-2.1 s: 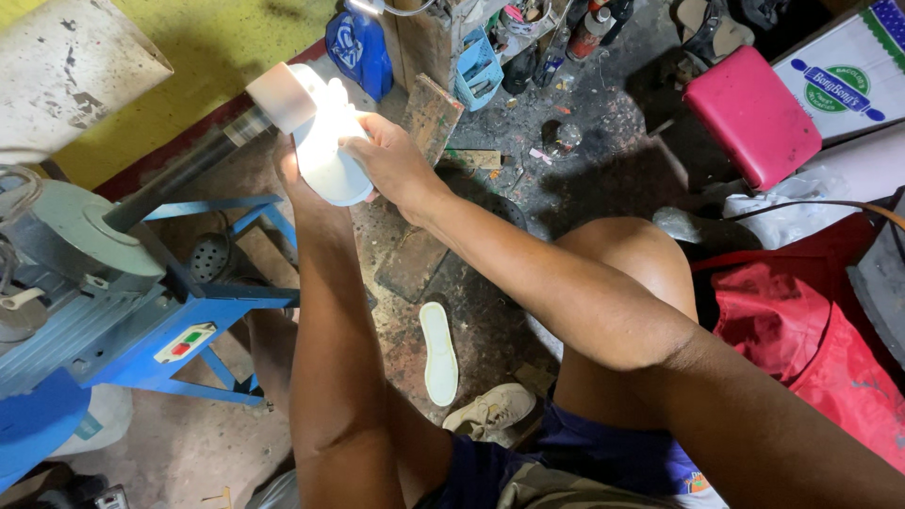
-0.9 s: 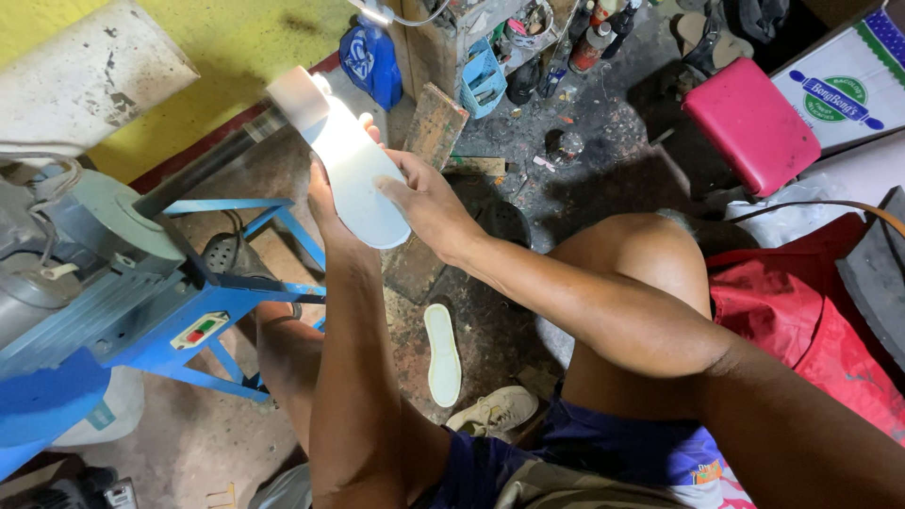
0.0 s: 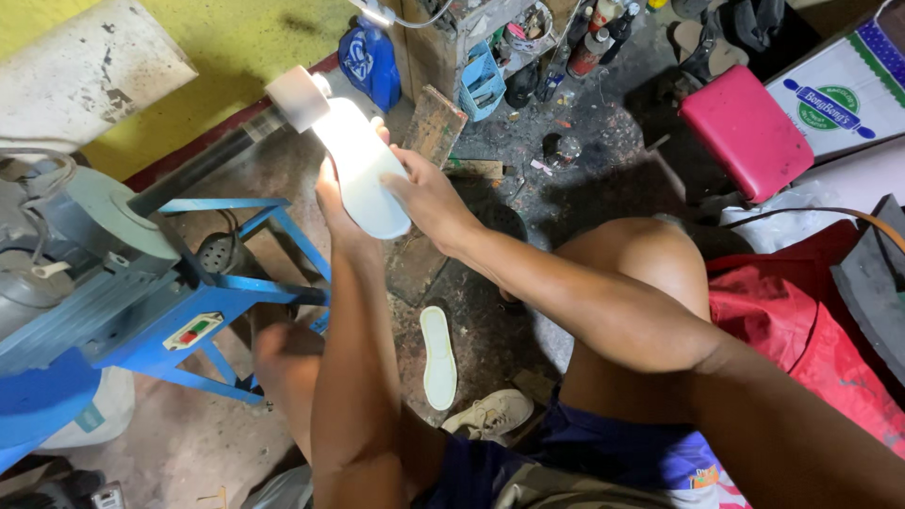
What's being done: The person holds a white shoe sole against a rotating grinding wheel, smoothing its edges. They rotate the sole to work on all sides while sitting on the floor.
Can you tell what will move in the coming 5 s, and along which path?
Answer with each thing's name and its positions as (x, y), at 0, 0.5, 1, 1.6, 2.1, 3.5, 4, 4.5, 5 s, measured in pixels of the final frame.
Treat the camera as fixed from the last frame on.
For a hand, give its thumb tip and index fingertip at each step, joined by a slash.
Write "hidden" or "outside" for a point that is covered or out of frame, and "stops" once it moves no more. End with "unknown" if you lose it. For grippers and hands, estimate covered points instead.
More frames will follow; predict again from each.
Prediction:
white shoe sole: (359, 167) (347, 144) (351, 151) (361, 177) (367, 206) (329, 173) (342, 189) (367, 218) (386, 221)
left hand: (335, 149)/(358, 125) (313, 128)/(347, 111) (315, 145)/(341, 110) (330, 159)/(357, 131) (328, 172)/(362, 149) (282, 150)/(315, 124) (301, 162)/(334, 134) (322, 187)/(354, 158) (310, 224)/(315, 193)
right hand: (383, 178)/(377, 157) (366, 144)/(359, 140) (372, 156)/(362, 140) (387, 189)/(375, 166) (395, 218)/(387, 186) (350, 174)/(339, 152) (365, 196)/(358, 166) (399, 236)/(389, 200) (439, 222)/(427, 221)

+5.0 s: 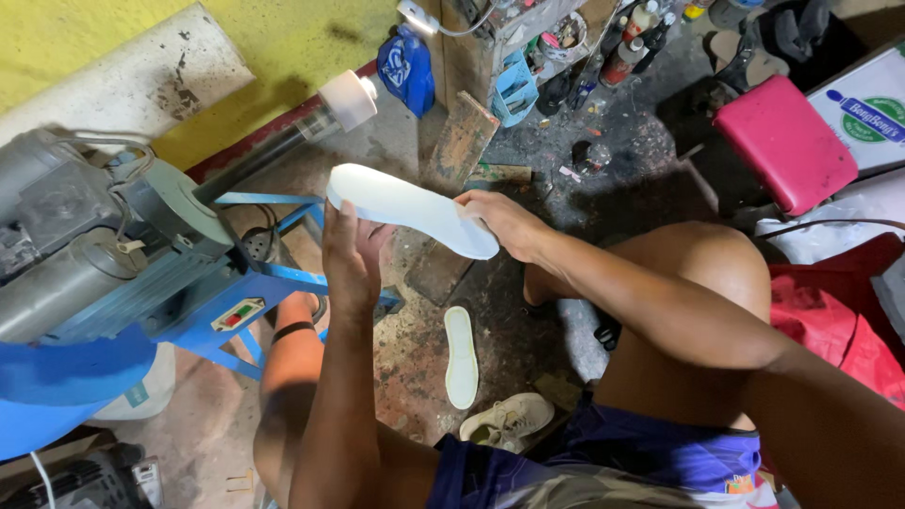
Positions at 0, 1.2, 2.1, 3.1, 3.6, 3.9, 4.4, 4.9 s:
white shoe sole: (410, 208) (422, 179) (402, 149) (370, 131) stops
left hand: (342, 204)/(346, 178) (424, 182)/(367, 178) (430, 173)/(381, 165) (339, 137)/(369, 122) (338, 127)/(370, 105) stops
right hand: (459, 212)/(448, 212) (447, 184)/(458, 186) (397, 182)/(418, 148) (364, 154)/(382, 137) (357, 140)/(375, 122) stops

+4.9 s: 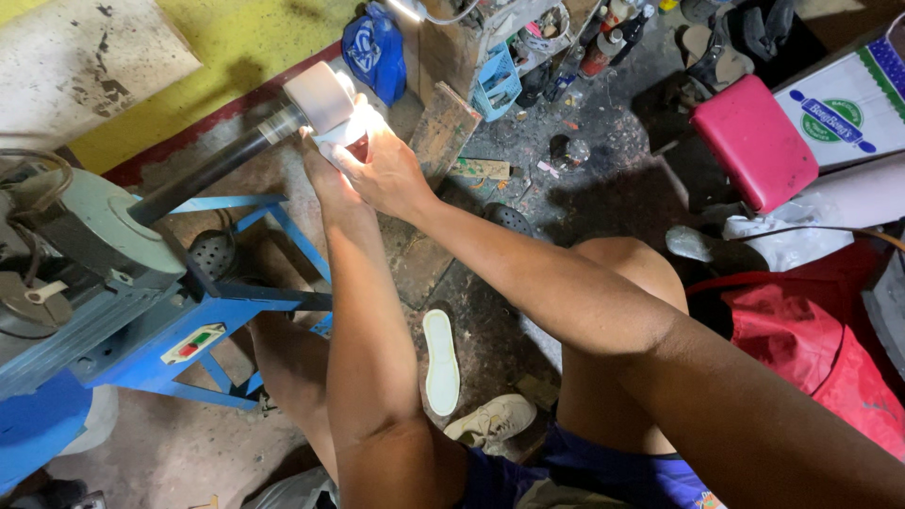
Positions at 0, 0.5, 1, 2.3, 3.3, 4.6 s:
left hand: (304, 127)/(341, 101) (299, 124)/(332, 103) (301, 125)/(330, 105) (294, 129)/(326, 109) (304, 128)/(330, 112) (323, 117)/(343, 103)
right hand: (330, 148)/(350, 130) (325, 152)/(353, 91) (323, 150)/(343, 131) (320, 156)/(341, 106) (323, 156)/(351, 99) (337, 155)/(356, 118)

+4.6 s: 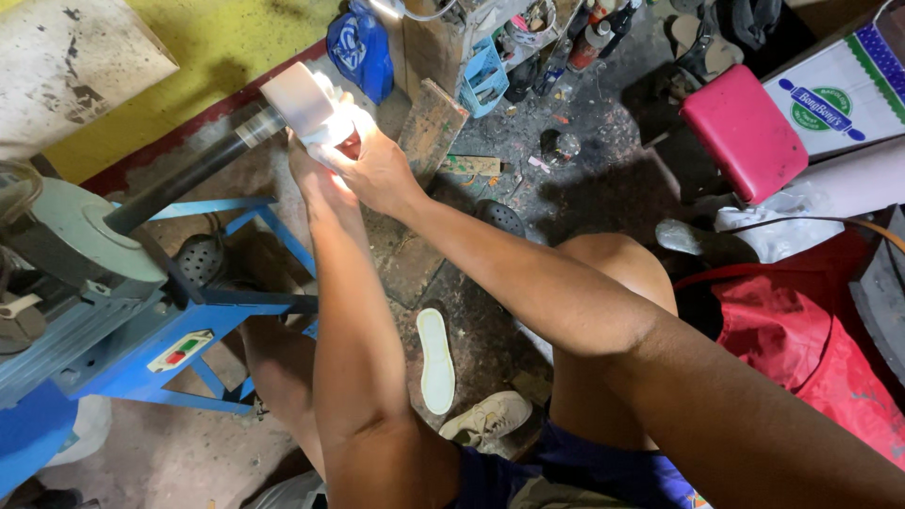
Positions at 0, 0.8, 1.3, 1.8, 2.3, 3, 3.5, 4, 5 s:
left hand: (301, 114)/(321, 99) (313, 98)/(323, 90) (308, 101)/(320, 91) (306, 102)/(321, 91) (301, 101)/(318, 89) (309, 101)/(325, 91) (304, 102)/(322, 89) (297, 109)/(319, 94) (296, 110)/(313, 97)
right hand: (314, 153)/(334, 114) (310, 145)/(330, 108) (311, 144)/(331, 104) (317, 144)/(339, 104) (320, 142)/(343, 92) (327, 150)/(346, 103) (323, 142)/(346, 89) (325, 152)/(343, 104) (310, 148)/(328, 111)

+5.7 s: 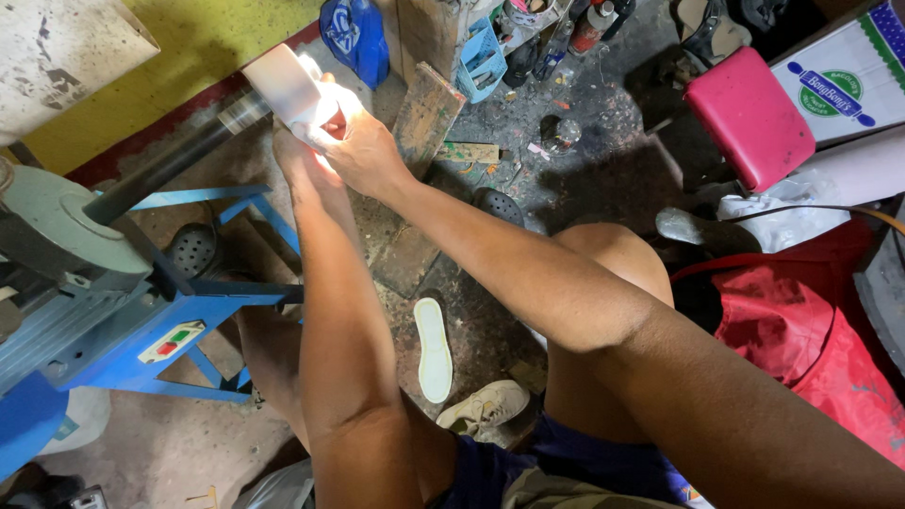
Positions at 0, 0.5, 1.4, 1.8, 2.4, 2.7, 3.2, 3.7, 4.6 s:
white shoe sole: (314, 119) (308, 120) (307, 122) (306, 116) (298, 122) (299, 124) (305, 125) (301, 122) (304, 143)
left hand: (289, 96)/(307, 84) (288, 104)/(304, 93) (285, 107)/(302, 96) (284, 103)/(302, 94) (280, 112)/(298, 103) (282, 114)/(300, 105) (283, 109)/(301, 103) (278, 101)/(297, 95) (282, 128)/(318, 117)
right hand: (296, 131)/(324, 79) (294, 139)/(319, 97) (297, 140)/(319, 99) (292, 135)/(321, 92) (288, 147)/(308, 111) (291, 151)/(307, 109) (302, 156)/(318, 104) (298, 152)/(308, 110) (326, 183)/(329, 130)

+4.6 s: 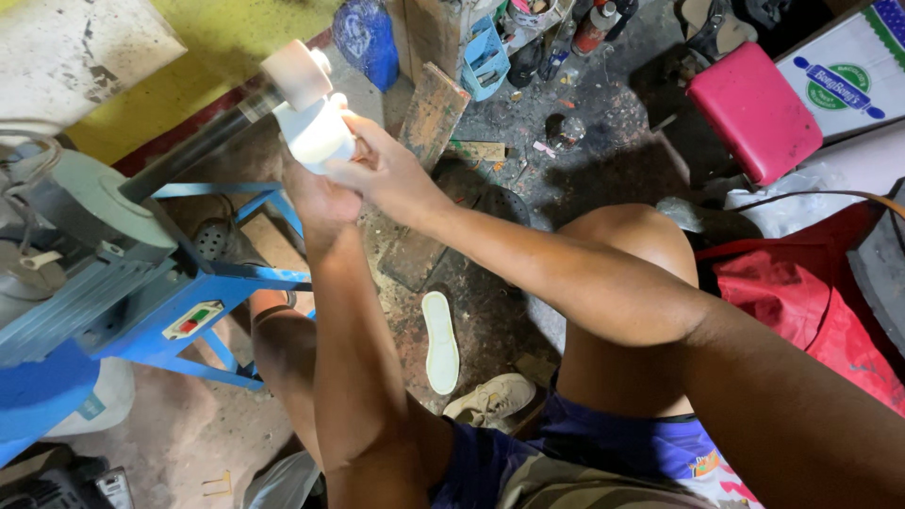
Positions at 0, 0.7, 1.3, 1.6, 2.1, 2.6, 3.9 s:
white shoe sole: (315, 133) (334, 102) (333, 88) (334, 87) (333, 86) (332, 95) (320, 113)
left hand: (295, 119)/(328, 109) (321, 91)/(338, 107) (315, 77)/(338, 95) (317, 75)/(347, 68) (315, 80)/(344, 91) (308, 90)/(351, 92) (314, 89)/(320, 91)
right hand: (335, 169)/(339, 121) (352, 104)/(338, 120) (346, 89)/(334, 108) (345, 86)/(333, 106) (350, 89)/(339, 107) (358, 101)/(341, 121) (327, 123)/(323, 129)

